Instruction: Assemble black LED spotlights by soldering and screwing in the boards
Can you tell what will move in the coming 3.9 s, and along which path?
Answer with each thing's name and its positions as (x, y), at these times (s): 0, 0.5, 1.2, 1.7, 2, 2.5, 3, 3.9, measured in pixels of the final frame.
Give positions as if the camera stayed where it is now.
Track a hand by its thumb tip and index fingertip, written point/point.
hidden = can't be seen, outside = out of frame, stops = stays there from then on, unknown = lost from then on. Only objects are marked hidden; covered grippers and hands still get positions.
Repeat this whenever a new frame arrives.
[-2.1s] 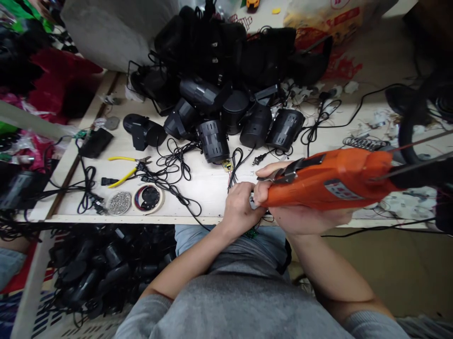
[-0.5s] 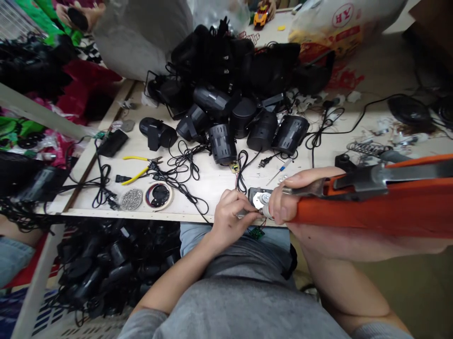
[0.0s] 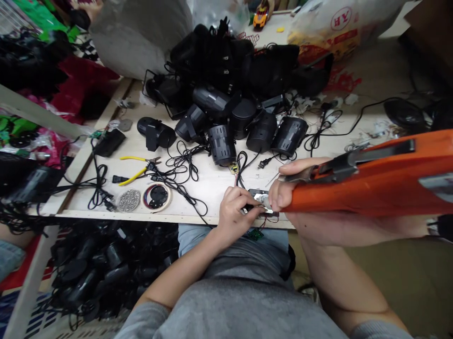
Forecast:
orange electric screwdriver: (368, 184) (335, 170) (288, 159) (290, 156) (387, 175) (360, 173) (351, 172) (321, 158)
left hand: (263, 205)/(257, 205) (269, 206)/(268, 197) (266, 206)/(263, 200) (268, 206)/(264, 199) (270, 206)/(268, 193) (272, 206)/(269, 194) (270, 205)/(268, 195) (274, 207)/(269, 195)
right hand: outside/(305, 171) (380, 188)/(272, 166) (352, 158)/(259, 179) (377, 157)/(258, 169) outside/(318, 168) (410, 194)/(295, 170) (404, 192)/(298, 171) (391, 156)/(271, 167)

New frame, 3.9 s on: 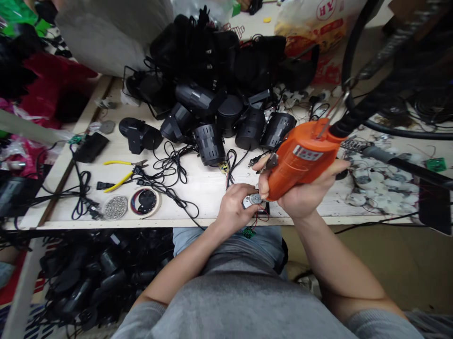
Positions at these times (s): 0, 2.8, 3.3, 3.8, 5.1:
orange electric screwdriver: (301, 160) (317, 162) hidden hidden hidden
white LED module with wired circuit boards: (253, 200) (183, 206) (264, 183) (208, 195) hidden
left hand: (265, 205)/(259, 194) (178, 205)/(187, 187) (224, 238)/(232, 214) unknown

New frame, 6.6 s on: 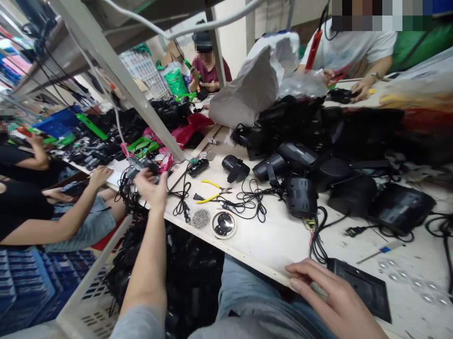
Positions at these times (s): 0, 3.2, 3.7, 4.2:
right hand: (290, 274)/(286, 277) (379, 166)/(385, 158) unknown

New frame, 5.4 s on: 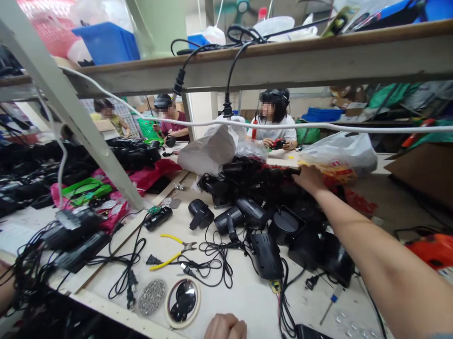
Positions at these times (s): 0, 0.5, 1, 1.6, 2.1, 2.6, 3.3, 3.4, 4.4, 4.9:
black spotlight with cord: hidden (232, 169) (239, 157) hidden (279, 327) (257, 334) (262, 334) (263, 331) outside (264, 332)
right hand: (287, 169)/(291, 165) (231, 166)/(233, 161) (242, 170)/(241, 146) unknown

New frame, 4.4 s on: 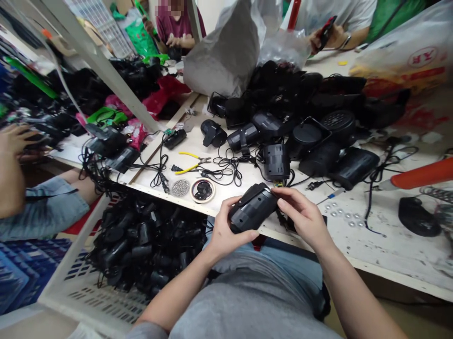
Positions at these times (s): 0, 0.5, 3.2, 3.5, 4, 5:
orange electric screwdriver: (427, 175) (427, 175) hidden (307, 209) (316, 206) (316, 179)
black spotlight with cord: (253, 208) (261, 206) (253, 198) (250, 201) stops
left hand: (259, 232)/(242, 199) (259, 223)/(255, 197) (258, 214)/(250, 193) (231, 192)/(248, 198) (235, 193)/(252, 198) (237, 194)/(253, 200)
right hand: (277, 198)/(270, 191) (415, 165)/outside unknown

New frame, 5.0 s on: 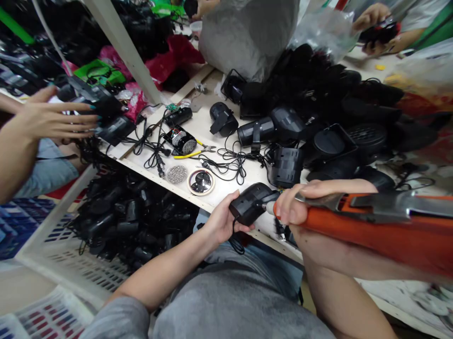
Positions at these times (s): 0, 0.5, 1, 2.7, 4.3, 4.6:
orange electric screwdriver: (379, 224) (444, 231) outside hidden hidden hidden
black spotlight with cord: (252, 203) (258, 211) (281, 240) (241, 182) (233, 174) (233, 174)
left hand: (238, 192)/(253, 201) (247, 197)/(254, 203) (269, 251)/(257, 203) (243, 218)/(223, 181) (134, 156)/(134, 155) (148, 136)/(148, 119)

